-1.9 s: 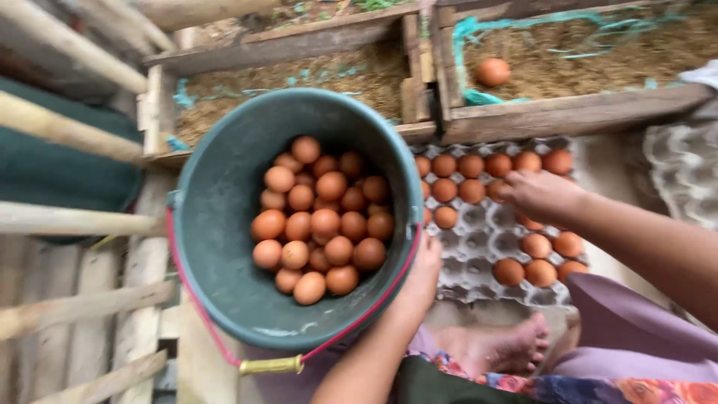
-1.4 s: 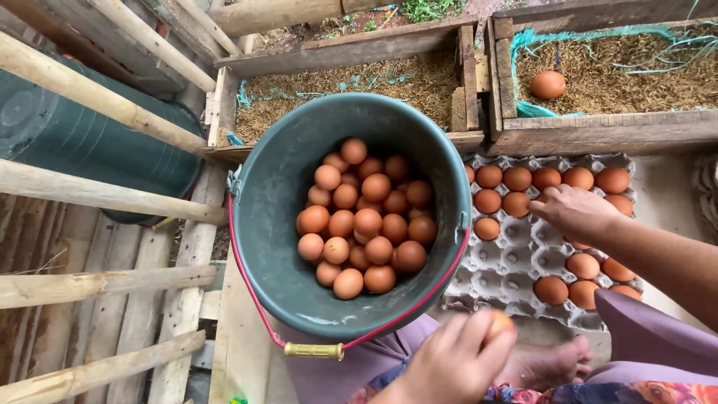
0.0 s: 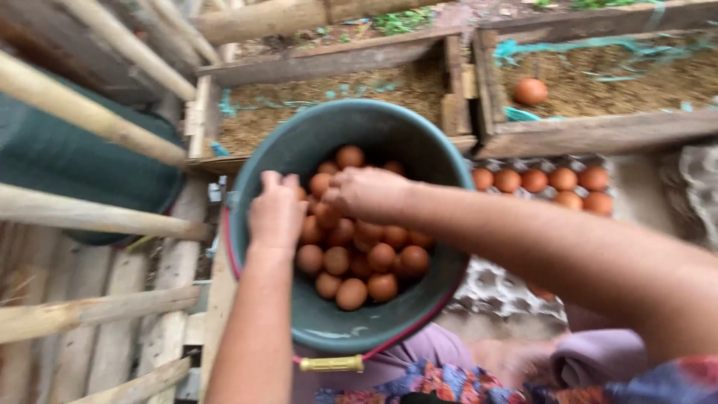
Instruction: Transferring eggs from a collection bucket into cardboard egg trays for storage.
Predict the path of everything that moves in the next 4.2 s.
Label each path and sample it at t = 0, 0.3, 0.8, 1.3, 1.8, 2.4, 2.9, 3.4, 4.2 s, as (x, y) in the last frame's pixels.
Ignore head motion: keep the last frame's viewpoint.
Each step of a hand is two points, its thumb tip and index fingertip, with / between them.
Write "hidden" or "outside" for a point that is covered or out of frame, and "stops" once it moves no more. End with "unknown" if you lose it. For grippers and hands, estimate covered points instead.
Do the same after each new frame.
brown egg: hidden (477, 222) (470, 223) (437, 202) (385, 169) (381, 153) hidden hidden hidden
brown egg: (568, 201) (568, 201) (566, 203) (568, 209) (520, 167) hidden hidden hidden hidden
brown egg: (483, 232) (483, 232) (483, 232) (483, 232) (483, 232) (483, 232) (483, 232) (489, 254) (508, 325)
brown egg: (573, 234) (573, 234) (573, 234) (573, 234) (573, 234) hidden hidden (568, 227) (554, 177)
left hand: (305, 208)/(292, 187) (483, 285)/(442, 245) (485, 234)/(485, 230) (496, 241)/(495, 246) (382, 191)/(386, 149) (380, 168)/(383, 142) (426, 147)/(426, 129) (500, 237)/(504, 234) (522, 344)/(595, 343)
right hand: (349, 214)/(335, 203) (491, 137)/(483, 132) (580, 226)/(568, 218) (579, 220)/(567, 211) (536, 196)/(520, 144) (403, 215)/(395, 205) (429, 195)/(438, 200) (576, 243)/(580, 241) (569, 199)/(540, 167)

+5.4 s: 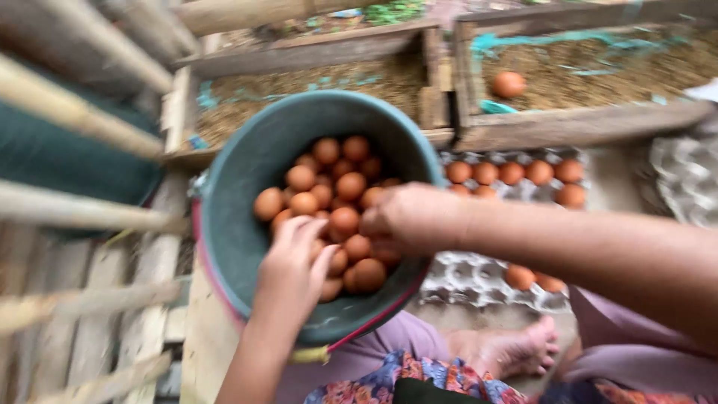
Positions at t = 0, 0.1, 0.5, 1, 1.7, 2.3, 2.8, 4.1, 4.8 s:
brown egg: (519, 277) (519, 277) (532, 269) (570, 296) (323, 171) hidden hidden hidden hidden
brown egg: (550, 249) (550, 249) (550, 249) (549, 248) (370, 170) hidden hidden hidden hidden
brown egg: (442, 192) (442, 192) (442, 192) (442, 192) hidden hidden (441, 189) (272, 162) (277, 169)
brown egg: (485, 193) (485, 193) (485, 193) (485, 193) (485, 193) (485, 193) (485, 193) (372, 161) hidden
left hand: (336, 248)/(324, 219) (380, 265)/(369, 250) (534, 282)/(536, 279) (572, 301)/(564, 303) (324, 188)/(322, 160) (327, 175)/(318, 136) (462, 226)/(462, 185) (273, 180)/(260, 144) (275, 181)/(266, 159)
right hand: (376, 253)/(375, 235) (413, 203)/(402, 194) (565, 239)/(568, 241) (547, 262)/(555, 259) (378, 191)/(375, 175) (368, 180)/(378, 177) (506, 201)/(514, 197) (383, 185)/(363, 175) (309, 233)/(305, 229)

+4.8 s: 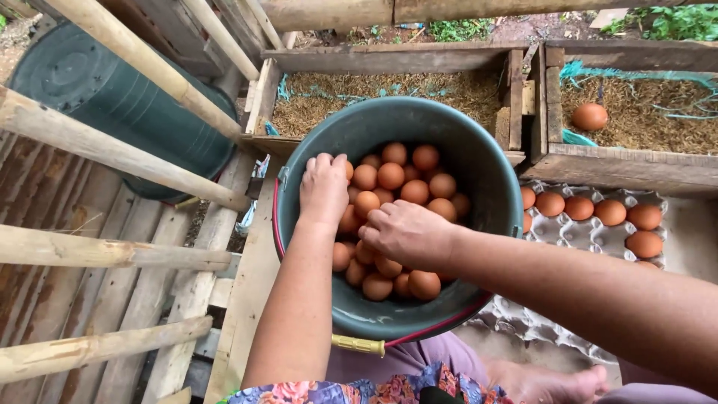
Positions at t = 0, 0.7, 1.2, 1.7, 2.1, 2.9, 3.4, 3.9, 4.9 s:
brown egg: (610, 330) (610, 330) (617, 322) (670, 352) (389, 193) (389, 200) hidden hidden hidden
brown egg: hidden hidden (643, 271) (641, 271) (560, 188) hidden hidden hidden hidden
brown egg: (525, 222) (525, 222) (525, 222) (525, 222) (525, 222) (525, 222) (525, 222) (521, 213) (362, 156)
brown egg: (644, 244) (644, 244) (644, 244) (644, 244) (644, 244) (644, 244) (644, 244) (649, 239) (417, 211)
left hand: (344, 182)/(341, 160) (397, 201)/(390, 184) (625, 334)/(623, 332) (703, 372)/(696, 368) (399, 207)/(397, 179) (394, 211)/(393, 182) (567, 280)/(576, 251) (533, 216)/(532, 218) (370, 166)/(358, 140)
right hand: (378, 238)/(375, 234) (539, 182)/(520, 164) (647, 281)/(653, 276) (634, 272)/(645, 266) (576, 217)/(559, 187) (435, 255)/(429, 247) (658, 204)/(652, 201) (645, 235)/(654, 246) (428, 229)/(418, 205)

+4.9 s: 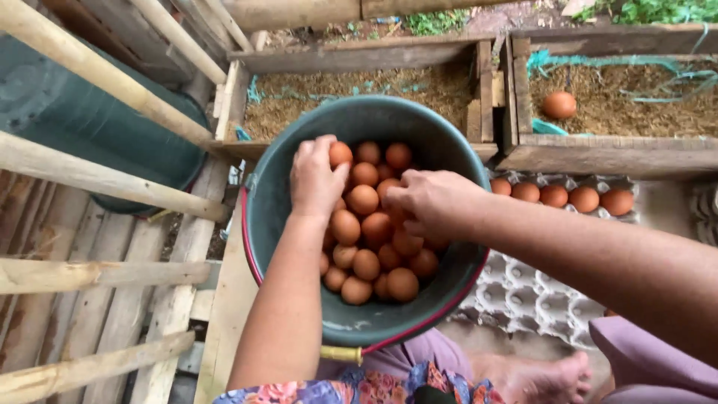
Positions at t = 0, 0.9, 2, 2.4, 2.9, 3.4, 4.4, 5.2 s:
brown egg: (500, 187) (500, 187) (539, 196) (467, 259) (310, 228) hidden hidden hidden
brown egg: (554, 196) (554, 196) (564, 195) (556, 157) (352, 291) hidden hidden hidden
brown egg: (526, 193) (526, 193) (526, 193) (526, 193) (526, 193) (526, 193) (536, 191) (339, 162)
brown egg: (617, 201) (617, 201) (617, 201) (617, 201) (617, 201) (617, 201) (626, 191) (443, 158)
left hand: (347, 165)/(332, 139) (565, 248)/(569, 220) (539, 202)/(521, 190) (520, 320)/(514, 282) (312, 247)/(304, 229) (307, 236)/(307, 236) (539, 208)/(540, 180) (356, 178)/(336, 147)
right hand: (408, 227)/(397, 204) (599, 198)/(601, 193) (563, 208)/(565, 200) (564, 186)/(555, 147) (360, 298)/(344, 280) (335, 292)/(333, 290) (636, 209)/(619, 197) (451, 181)/(439, 145)

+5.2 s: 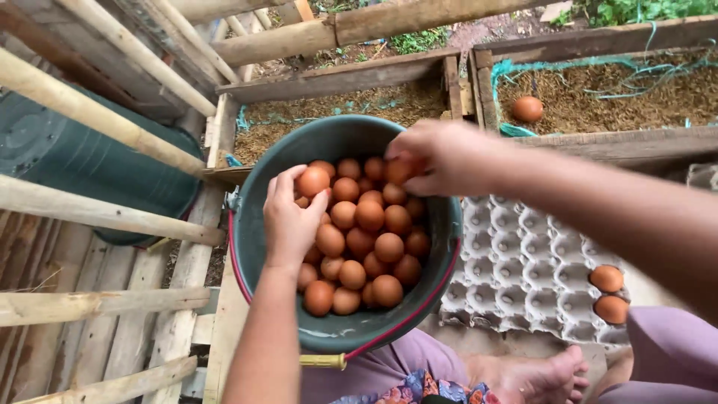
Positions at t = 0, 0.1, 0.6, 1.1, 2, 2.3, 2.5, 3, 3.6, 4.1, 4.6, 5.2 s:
brown egg: (402, 169) (379, 183) (362, 181) hidden hidden hidden hidden hidden hidden hidden hidden hidden
brown egg: (453, 195) (453, 195) (453, 195) (453, 195) (451, 195) (558, 278) (397, 260) (308, 257) hidden hidden hidden hidden
brown egg: (562, 196) (562, 196) (562, 196) (562, 196) (561, 189) (554, 166) (442, 210) (354, 301) hidden hidden hidden hidden
brown egg: (607, 277) (607, 277) (607, 277) (607, 277) (607, 277) (607, 277) (607, 277) hidden hidden hidden (619, 268) (504, 269)
brown egg: (611, 309) (611, 309) (611, 309) (611, 309) (611, 309) (611, 309) (611, 309) (611, 309) (611, 309) (611, 309) (611, 309) (549, 274)
left hand: (328, 195)/(306, 167) (324, 197)/(304, 173) (332, 202)/(318, 172) (560, 280)/(559, 261) (455, 197)/(447, 189) (564, 316)/(528, 258) (391, 263)/(375, 249) (306, 270)/(308, 242) (498, 330)/(522, 300) (624, 300)/(616, 281) (617, 276)/(621, 259) (482, 295)/(499, 278)
right hand: (410, 190)/(396, 158) (387, 200)/(373, 174) (373, 196)/(362, 186) (540, 167)/(536, 160) (566, 200)/(563, 195) (554, 188)/(541, 164) (466, 227)/(433, 189) (366, 311)/(350, 293) (453, 236)/(444, 234) (624, 265)/(618, 259) (618, 297)/(624, 253) (607, 316)/(608, 316)

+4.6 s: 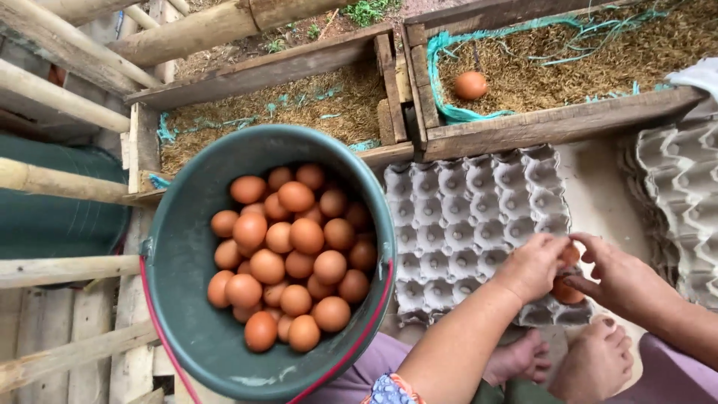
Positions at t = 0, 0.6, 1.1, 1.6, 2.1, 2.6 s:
brown egg: (568, 255) (414, 314) (202, 255) (214, 253) (221, 259) hidden
brown egg: (568, 291) (492, 279) (366, 260) (286, 289) hidden hidden
left hand: (563, 266)/(567, 248) (393, 348)/(409, 328) (208, 267)/(200, 239) (221, 265)/(213, 236) (229, 269)/(216, 238) (511, 346)/(458, 335)
right hand: (566, 286)/(571, 238) (561, 299)/(562, 298) (373, 297)/(359, 272) (302, 297)/(279, 279) (308, 290)/(296, 288) (509, 254)/(501, 245)

